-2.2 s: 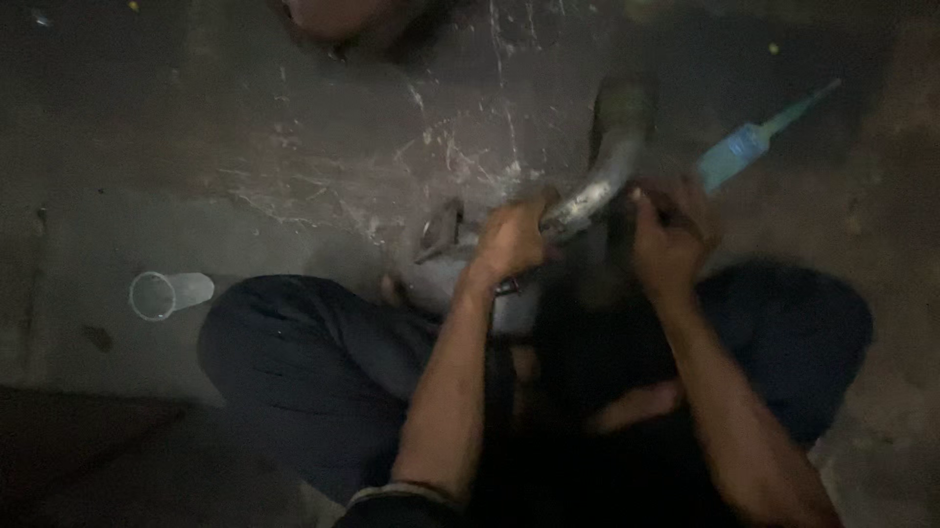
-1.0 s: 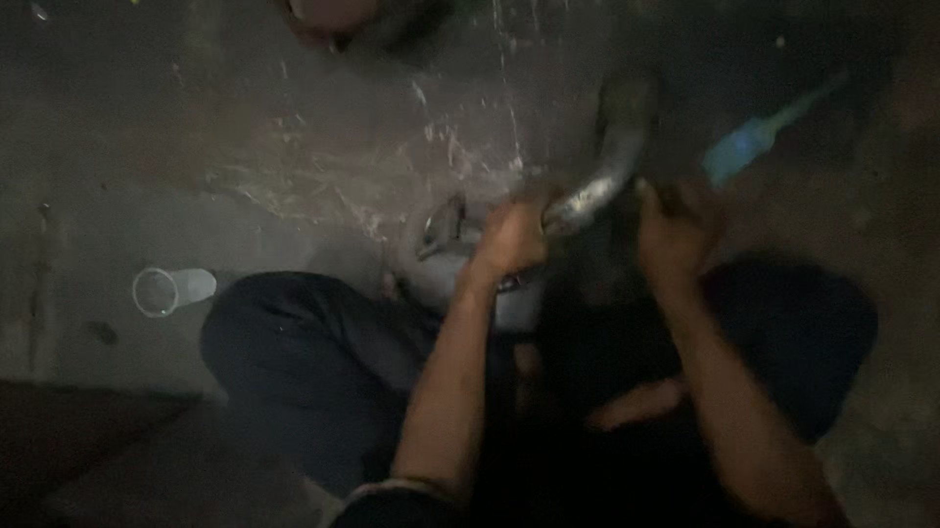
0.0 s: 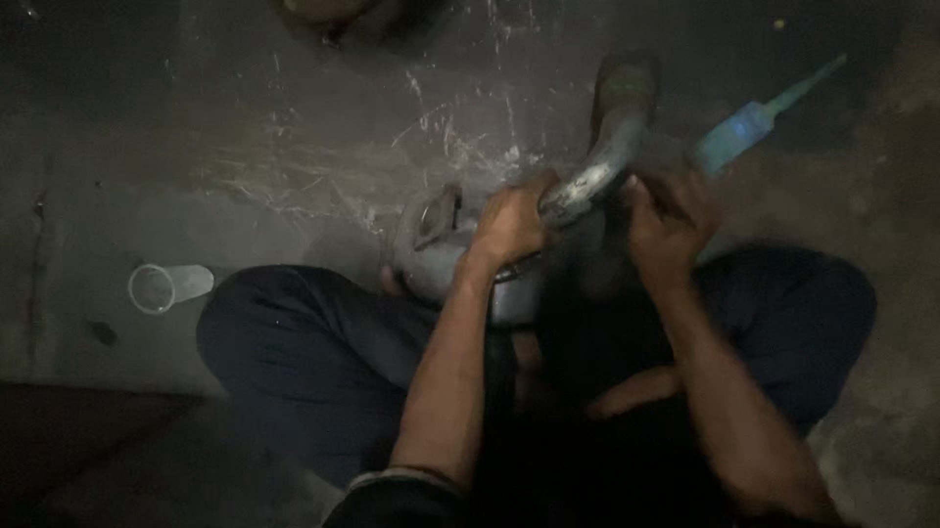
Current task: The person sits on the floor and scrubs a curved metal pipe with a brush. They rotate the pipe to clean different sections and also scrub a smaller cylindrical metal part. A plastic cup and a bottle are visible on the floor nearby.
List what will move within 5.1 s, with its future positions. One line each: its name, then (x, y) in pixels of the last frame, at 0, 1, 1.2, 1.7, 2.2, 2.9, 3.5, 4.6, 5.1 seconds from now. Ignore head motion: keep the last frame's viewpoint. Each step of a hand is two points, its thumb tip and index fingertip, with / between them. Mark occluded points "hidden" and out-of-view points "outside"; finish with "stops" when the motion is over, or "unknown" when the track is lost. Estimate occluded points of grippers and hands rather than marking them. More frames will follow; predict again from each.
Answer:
curved metal exhaust pipe: (564, 199) (566, 204) (567, 201) (565, 199) (570, 196) (567, 196) (570, 202) (565, 195) (543, 139)
left hand: (550, 234)/(552, 181) (532, 227)/(552, 191) (530, 228)/(551, 186) (545, 224)/(541, 195) (540, 222)/(551, 196) (536, 218)/(550, 185) (546, 228)/(557, 188) (531, 215)/(548, 173) (548, 175)/(536, 117)
right hand: (639, 187)/(661, 180) (641, 187)/(647, 197) (632, 189)/(643, 184) (632, 192)/(638, 184) (639, 194)/(639, 186) (624, 193)/(630, 185) (629, 194)/(630, 182) (624, 181)/(627, 172) (619, 202)/(624, 194)

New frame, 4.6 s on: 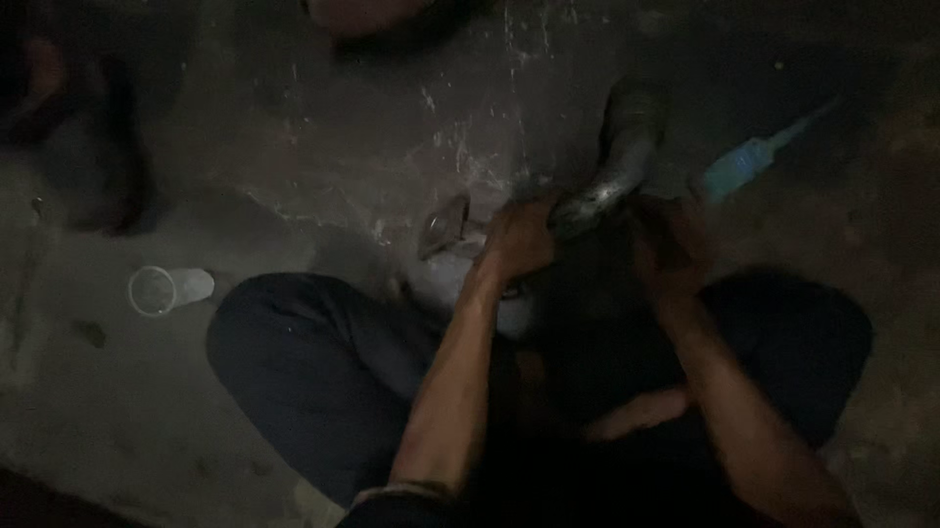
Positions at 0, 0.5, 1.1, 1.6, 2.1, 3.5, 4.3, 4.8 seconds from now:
curved metal exhaust pipe: (573, 216) (557, 159) (557, 166) (565, 152) (564, 183) (579, 189) (580, 191) (581, 182)
flat metal scraper blade: (664, 223) (669, 240) (680, 217) (721, 230) (744, 233) (711, 153) (700, 164) (706, 152)
left hand: (537, 233)/(557, 192) (559, 195)/(550, 137) (556, 204)/(518, 132) (545, 185)/(530, 165) (544, 219)/(534, 170) (572, 215)/(557, 170) (578, 224)/(560, 171) (555, 205)/(560, 166)
right hand: (635, 206)/(640, 198) (629, 226)/(633, 219) (669, 202)/(647, 209) (700, 219)/(686, 217) (715, 219)/(708, 223) (656, 164)/(669, 169) (652, 174)/(660, 176) (650, 163)/(663, 182)

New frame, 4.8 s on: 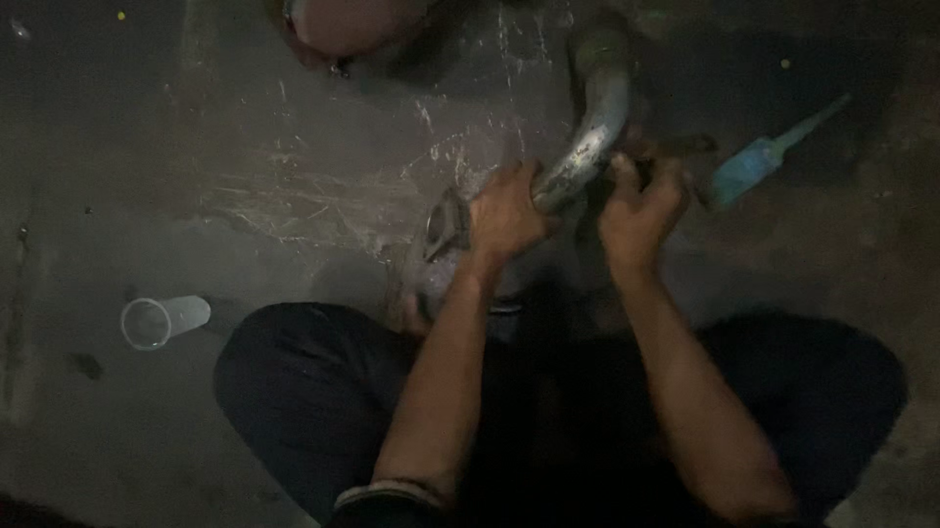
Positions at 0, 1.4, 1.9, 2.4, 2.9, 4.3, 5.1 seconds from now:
curved metal exhaust pipe: (555, 185) (568, 179) (575, 183) (582, 173) (590, 171) stops
flat metal scraper blade: (668, 148) (647, 156) (635, 150) (652, 141) (646, 138) (617, 170) (698, 185)
left hand: (531, 208)/(534, 171) (548, 199)/(539, 166) (560, 211)/(549, 167) (564, 205)/(561, 162) (563, 202)/(565, 158) (571, 194)/(571, 161) (567, 204)/(563, 166)
right hand: (615, 161)/(630, 180) (607, 157)/(635, 168) (610, 158)/(631, 162) (635, 151)/(665, 159) (625, 153)/(658, 164) (609, 185)/(635, 180) (656, 183)/(674, 211)

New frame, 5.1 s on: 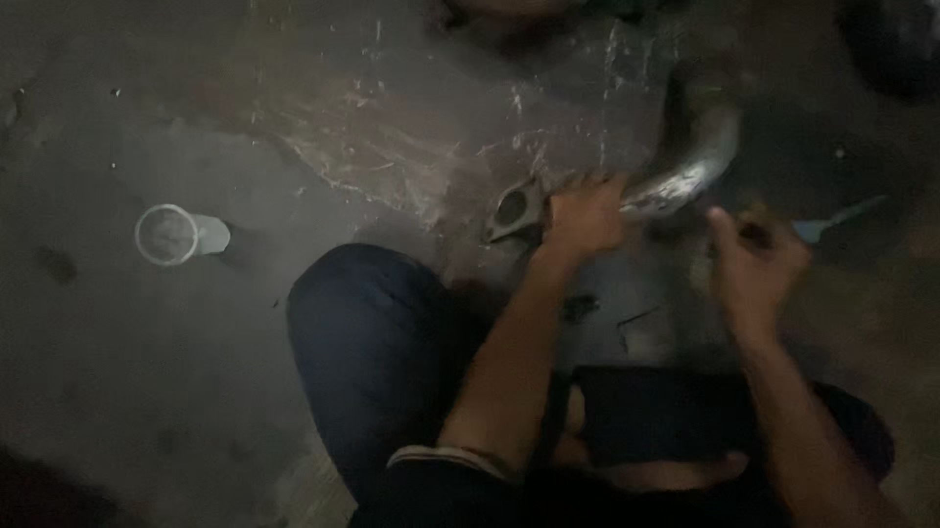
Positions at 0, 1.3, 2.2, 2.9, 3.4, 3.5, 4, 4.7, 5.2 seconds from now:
curved metal exhaust pipe: (649, 197) (532, 154) (643, 235) (646, 234) (648, 243) (641, 243) (647, 247) (653, 243) (644, 247)
flat metal scraper blade: (754, 229) (702, 213) (800, 206) (799, 203) (795, 200) (797, 196) (800, 206) (807, 201) (802, 197)
left hand: (613, 219)/(617, 184) (546, 206)/(508, 124) (642, 278)/(635, 201) (651, 282)/(632, 205) (645, 281)/(634, 210) (641, 288)/(634, 219) (641, 283)/(647, 222) (644, 278)/(641, 225) (632, 283)/(634, 223)
right hand: (716, 218)/(723, 248) (684, 206)/(673, 202) (759, 202)/(761, 198) (753, 212)/(761, 207) (753, 207)/(755, 203) (756, 201)/(758, 199) (756, 212)/(756, 221) stops

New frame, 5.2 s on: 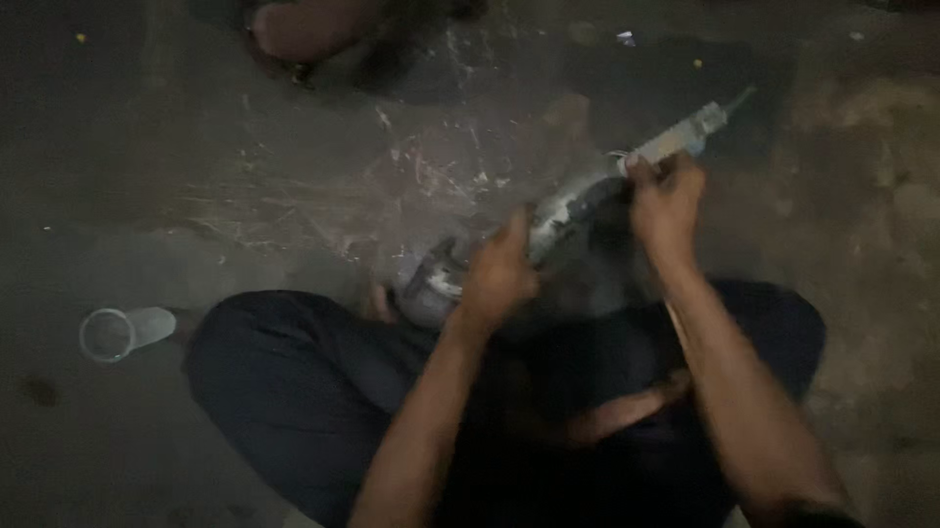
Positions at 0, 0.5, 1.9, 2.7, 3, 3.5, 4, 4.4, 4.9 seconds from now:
flat metal scraper blade: (676, 141) (680, 149) (686, 165) (687, 173) (686, 172) (688, 156) (688, 157) (689, 161) (670, 167)
left hand: (545, 269)/(529, 211) (547, 264)/(533, 211) (554, 274)/(533, 216) (549, 255)/(534, 198) (559, 256)/(537, 195) (555, 269)/(532, 213) (556, 268)/(533, 209) stops
right hand: (635, 163)/(647, 176) (642, 166)/(644, 172) (641, 170)/(644, 169) (643, 170)/(646, 167) (637, 176)/(640, 178) (637, 165)/(643, 172) (639, 169)/(649, 182) (641, 166)/(645, 172) (626, 180)/(632, 178)

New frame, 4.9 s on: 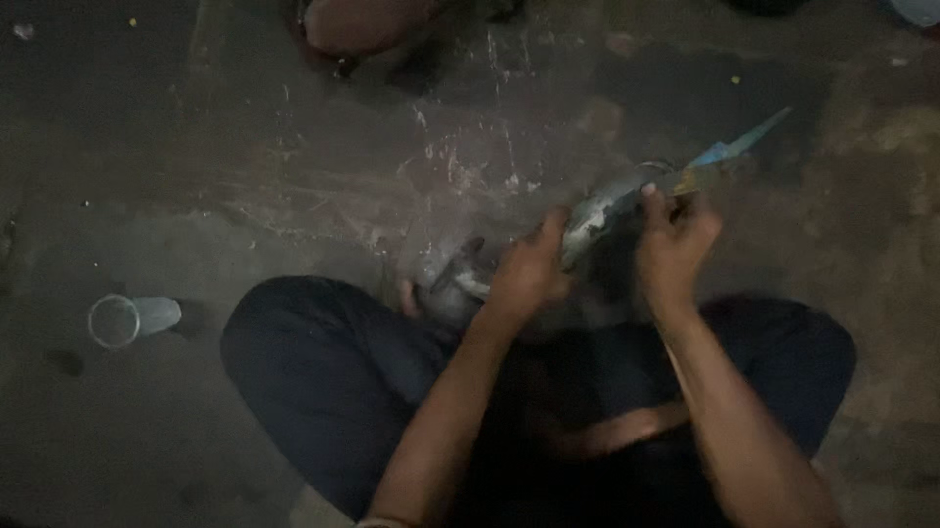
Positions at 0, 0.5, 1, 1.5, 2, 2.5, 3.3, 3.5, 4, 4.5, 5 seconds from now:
flat metal scraper blade: (695, 180) (704, 184) (684, 191) (672, 183) (668, 191) (674, 190) (686, 175) (666, 185) (658, 180) (658, 174) (691, 179)
left hand: (580, 270)/(560, 208) (576, 267)/(561, 217) (577, 268)/(563, 209) (575, 269)/(565, 206) (569, 266)/(567, 202) (580, 270)/(575, 213) (573, 279)/(570, 212) (583, 266)/(572, 212) (580, 268)/(573, 196) (585, 258)/(583, 185) (592, 266)/(580, 198)
right hand: (650, 191)/(655, 189) (664, 186)/(669, 195) (642, 195)/(657, 216) (629, 197)/(647, 206) (637, 198)/(644, 208) (643, 201)/(661, 215) (654, 189)/(670, 202) (636, 204)/(645, 209) (638, 201)/(658, 197) (635, 196)/(653, 184) (658, 180)/(675, 183)

